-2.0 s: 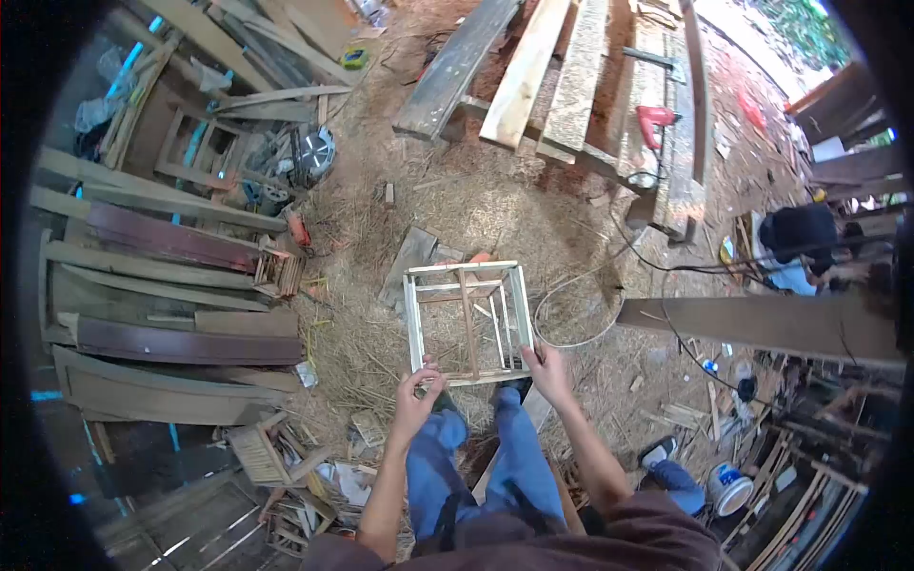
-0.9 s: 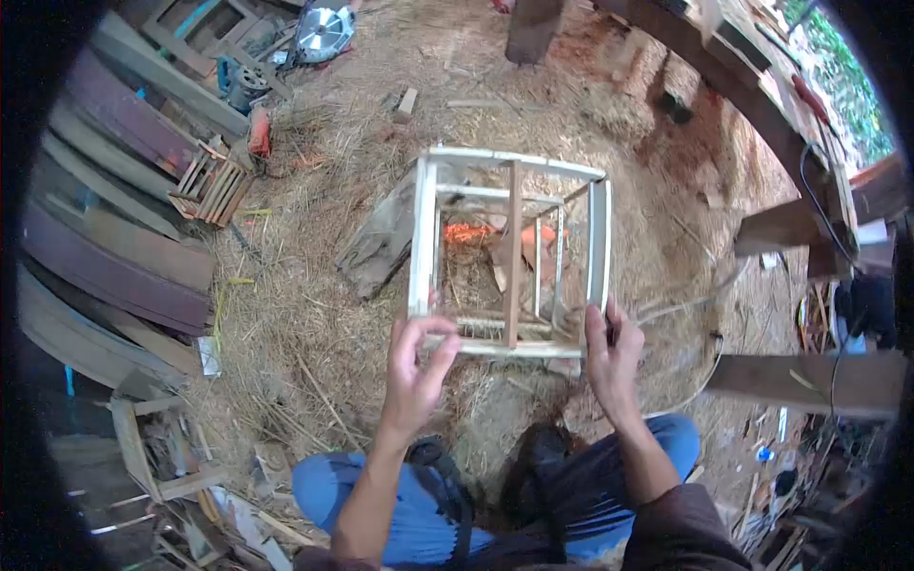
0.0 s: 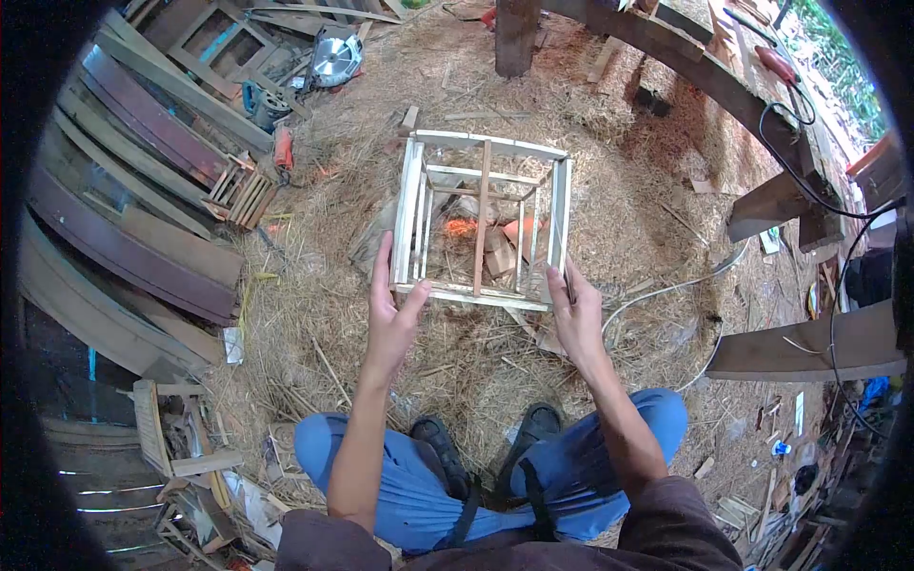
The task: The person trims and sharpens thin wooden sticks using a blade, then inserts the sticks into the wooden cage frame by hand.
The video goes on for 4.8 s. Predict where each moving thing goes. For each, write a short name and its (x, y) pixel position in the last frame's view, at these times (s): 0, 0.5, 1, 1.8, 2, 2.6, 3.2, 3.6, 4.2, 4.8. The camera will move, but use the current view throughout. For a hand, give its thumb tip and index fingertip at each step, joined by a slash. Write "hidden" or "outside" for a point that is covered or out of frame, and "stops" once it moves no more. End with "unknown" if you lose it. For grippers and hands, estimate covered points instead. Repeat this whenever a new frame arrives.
carving knife: (570, 290) (551, 269) (553, 260) (571, 356) (578, 359) (555, 358) (593, 332) (607, 327) (570, 352) (604, 329)
thin wooden stick: hidden hidden hidden hidden (486, 320) (528, 326) (562, 331) (572, 330) stops
left hand: (430, 284)/(393, 234) (403, 264)/(393, 242) (423, 274)/(405, 245) (558, 349)/(565, 337) (500, 342)/(513, 339) (528, 364)/(536, 356) (541, 367)/(544, 357) (546, 372)/(556, 344) (541, 365)/(551, 349) (537, 372)/(551, 346)
right hand: (554, 270)/(554, 253) (534, 252)/(536, 252) (534, 270)/(563, 240) (538, 384)/(549, 338) (559, 376)/(572, 334) (536, 373)/(559, 349) (575, 339)/(595, 322) (589, 333)/(606, 319) (549, 361)/(575, 329) (585, 333)/(604, 313)

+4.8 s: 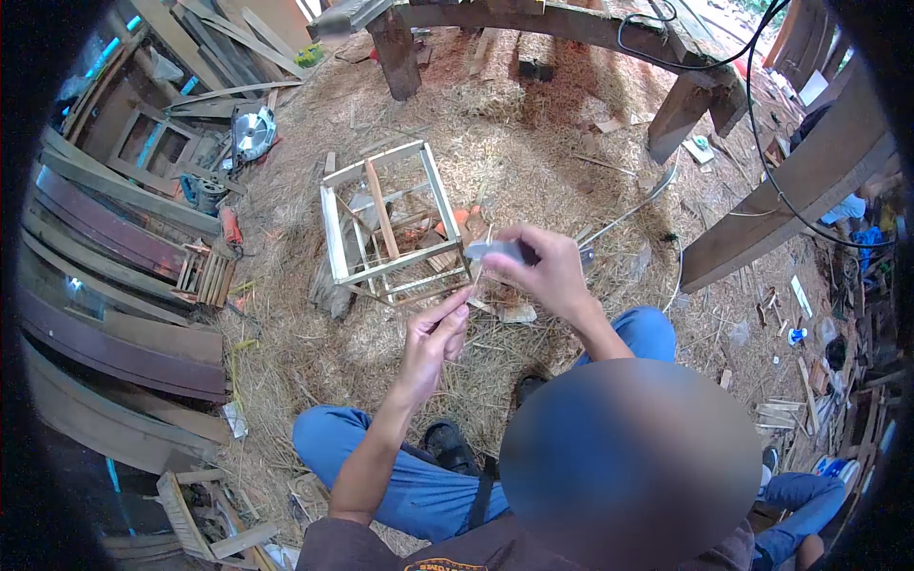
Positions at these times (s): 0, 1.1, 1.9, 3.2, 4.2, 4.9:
carving knife: (508, 251) (491, 280) (543, 210) (503, 250) (488, 271) (473, 280)
thin wooden stick: (481, 264) (483, 266) (502, 265) (481, 270) (480, 260) (461, 285)
left hand: (463, 311)/(472, 287) (468, 304)/(475, 292) (473, 307)/(479, 284) (468, 303)/(472, 283) (469, 293)/(481, 284) (458, 301)/(469, 287)
right hand: (490, 260)/(505, 239) (471, 292)/(483, 271) (531, 220)/(537, 212) (487, 256)/(496, 249) (470, 283)/(479, 269) (457, 290)/(462, 270)

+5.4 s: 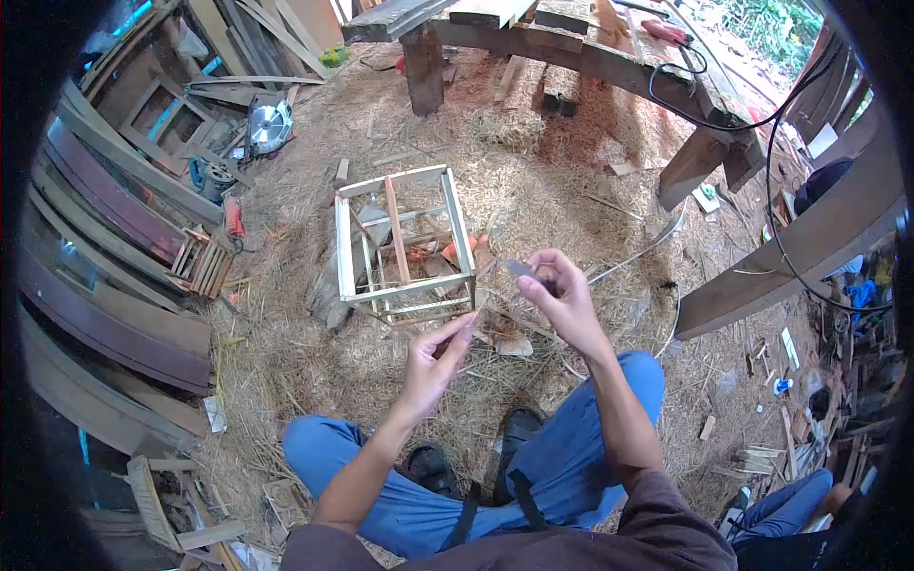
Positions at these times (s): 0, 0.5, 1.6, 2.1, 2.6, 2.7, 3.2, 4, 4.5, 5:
carving knife: (530, 274) (484, 323) (510, 287) (472, 323) (518, 258) (541, 250) (475, 318) (494, 308) (476, 307) (501, 279)
thin wooden stick: (484, 303) (483, 307) (467, 307) (463, 320) (483, 316) (475, 311) (472, 307) (487, 297) (472, 298) (497, 278)
left hand: (470, 335)/(475, 313) (469, 334)/(477, 344) (455, 338)/(465, 314) (458, 343)/(470, 340) (464, 350)/(472, 327) (456, 345)/(463, 325) (453, 342)/(461, 324) (472, 328)/(483, 316) (456, 328)/(467, 325) (476, 303)/(490, 293)
right hand: (518, 278)/(525, 262) (468, 331)/(478, 309) (494, 294)/(503, 282) (456, 334)/(467, 315) (503, 276)/(510, 272) (531, 262)/(537, 255) (460, 329)/(466, 309) (477, 316)/(482, 295) (462, 317)/(471, 297) (488, 288)/(500, 275)

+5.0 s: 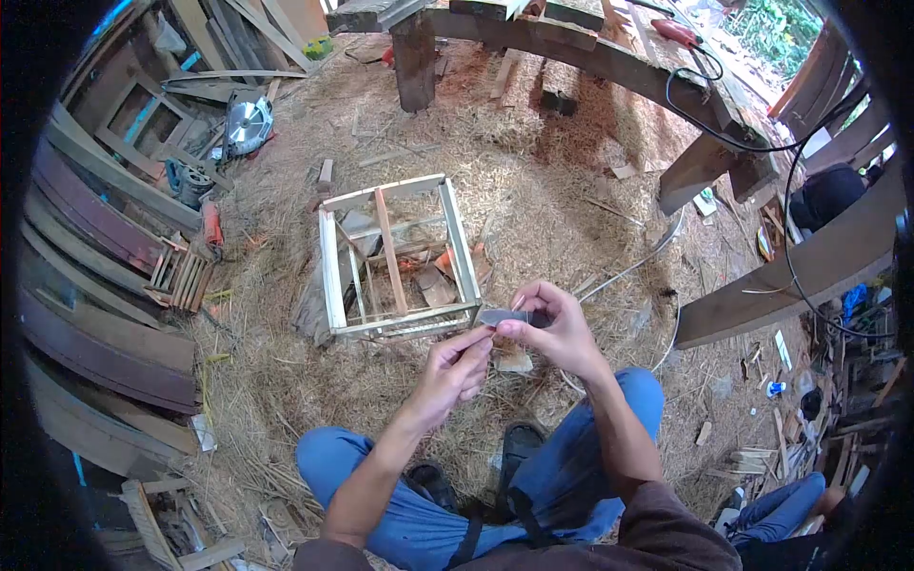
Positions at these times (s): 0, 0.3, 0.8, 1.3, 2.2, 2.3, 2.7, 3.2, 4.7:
carving knife: (516, 317) (605, 263) (515, 352) (503, 341) (508, 349) (511, 346) (537, 294) (551, 335) (485, 375)
thin wooden stick: (510, 313) (519, 339) (498, 347) (481, 345) (484, 355) (487, 352) (508, 333) (504, 347) (520, 233)
left hand: (487, 343)/(500, 328) (493, 367)/(506, 346) (487, 370)/(499, 356) (468, 367)/(475, 344) (476, 371)/(487, 351) (476, 371)/(489, 349) (474, 369)/(487, 345) (485, 370)/(487, 354) (477, 375)/(481, 364)
right hand: (501, 329)/(514, 311) (591, 279)/(594, 270) (498, 366)/(501, 345) (488, 352)/(492, 331) (493, 360)/(492, 339) (495, 359)/(495, 338) (530, 306)/(529, 295) (517, 342)/(519, 341) (464, 384)/(467, 340)

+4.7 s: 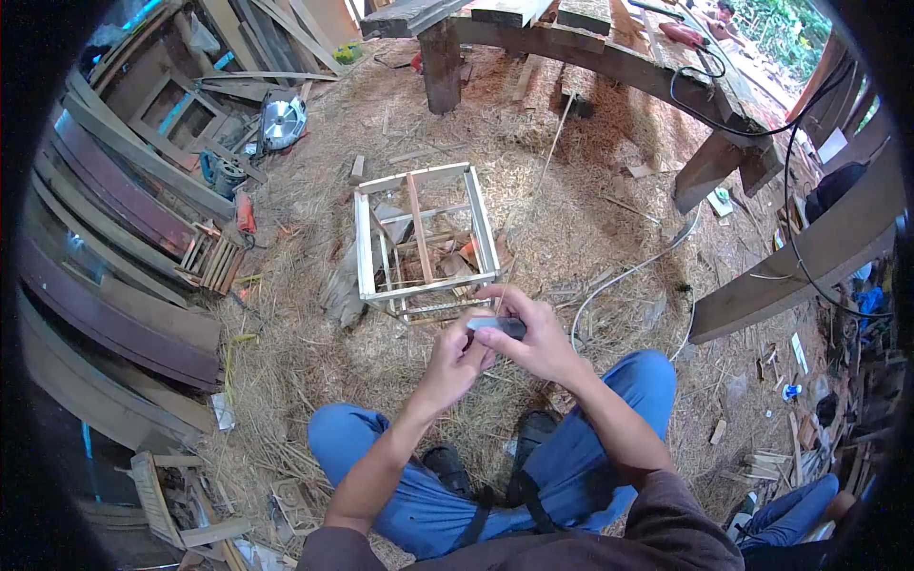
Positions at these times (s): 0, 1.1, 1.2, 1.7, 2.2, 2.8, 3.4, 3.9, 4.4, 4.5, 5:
carving knife: (500, 327) (549, 296) (580, 270) (571, 268) (538, 290) (524, 314) (532, 310) (596, 247) (539, 293) (535, 299) (520, 318)
thin wooden stick: (533, 204) (546, 212) (533, 314) (581, 248) (560, 242) (561, 249) (570, 244) (575, 267) (519, 315) (515, 313) (525, 300)
left hand: (494, 331)/(497, 322) (500, 345)/(501, 334) (504, 349)/(503, 340) (536, 343)/(541, 338) (515, 330)/(525, 318) (508, 337)/(519, 325) (511, 334)/(520, 319) (511, 351)/(521, 336) (508, 325)/(521, 313) (509, 324)/(519, 312) (503, 334)/(513, 329)
right hand: (481, 333)/(485, 295) (526, 301)/(535, 280) (551, 272)/(556, 257) (572, 269)/(561, 284) (531, 293)/(527, 294) (511, 327)/(518, 315) (519, 324)/(525, 311) (582, 255)/(579, 248) (522, 302)/(522, 292) (517, 306)/(517, 296) (504, 329)/(511, 315)

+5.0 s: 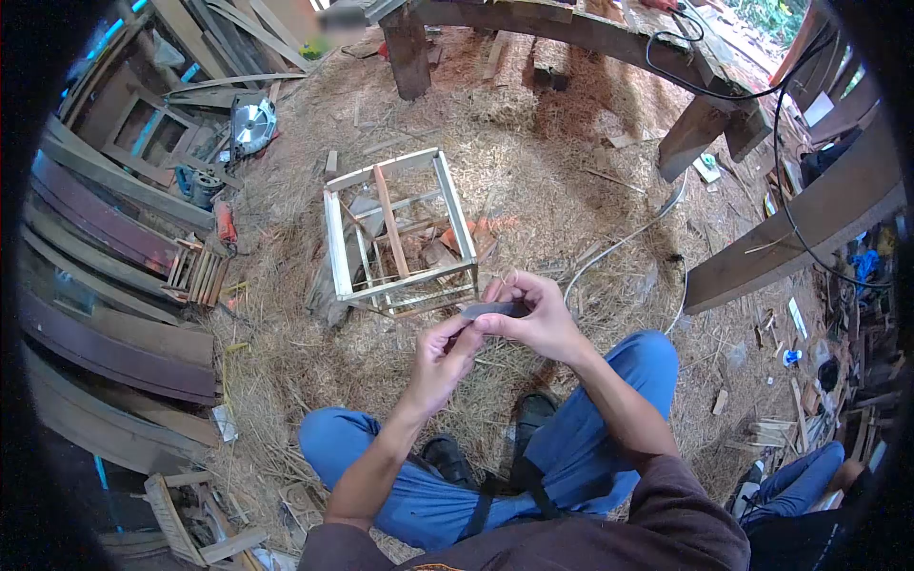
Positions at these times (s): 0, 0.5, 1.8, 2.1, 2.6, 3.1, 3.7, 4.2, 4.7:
carving knife: (497, 310) (515, 290) (502, 309) (516, 291) (552, 248) (495, 314) (498, 316) (543, 264) (493, 319)
thin wooden stick: (501, 290) (514, 281) (476, 311) (480, 282) (500, 301) (495, 283) (479, 314) (488, 288) (475, 324)
left hand: (480, 328)/(491, 320) (487, 328)/(499, 311) (474, 327)/(489, 315) (465, 323)/(474, 294) (478, 339)/(490, 313) (467, 327)/(480, 329) (475, 336)/(487, 336) (473, 325)/(480, 300) (473, 341)/(488, 330)
right hand: (480, 323)/(487, 307) (501, 298)/(512, 287) (479, 322)/(502, 306) (493, 304)/(518, 292) (537, 251)/(561, 256) (473, 324)/(495, 310) (475, 330)/(500, 315) (531, 268)/(535, 267) (477, 336)/(498, 317)

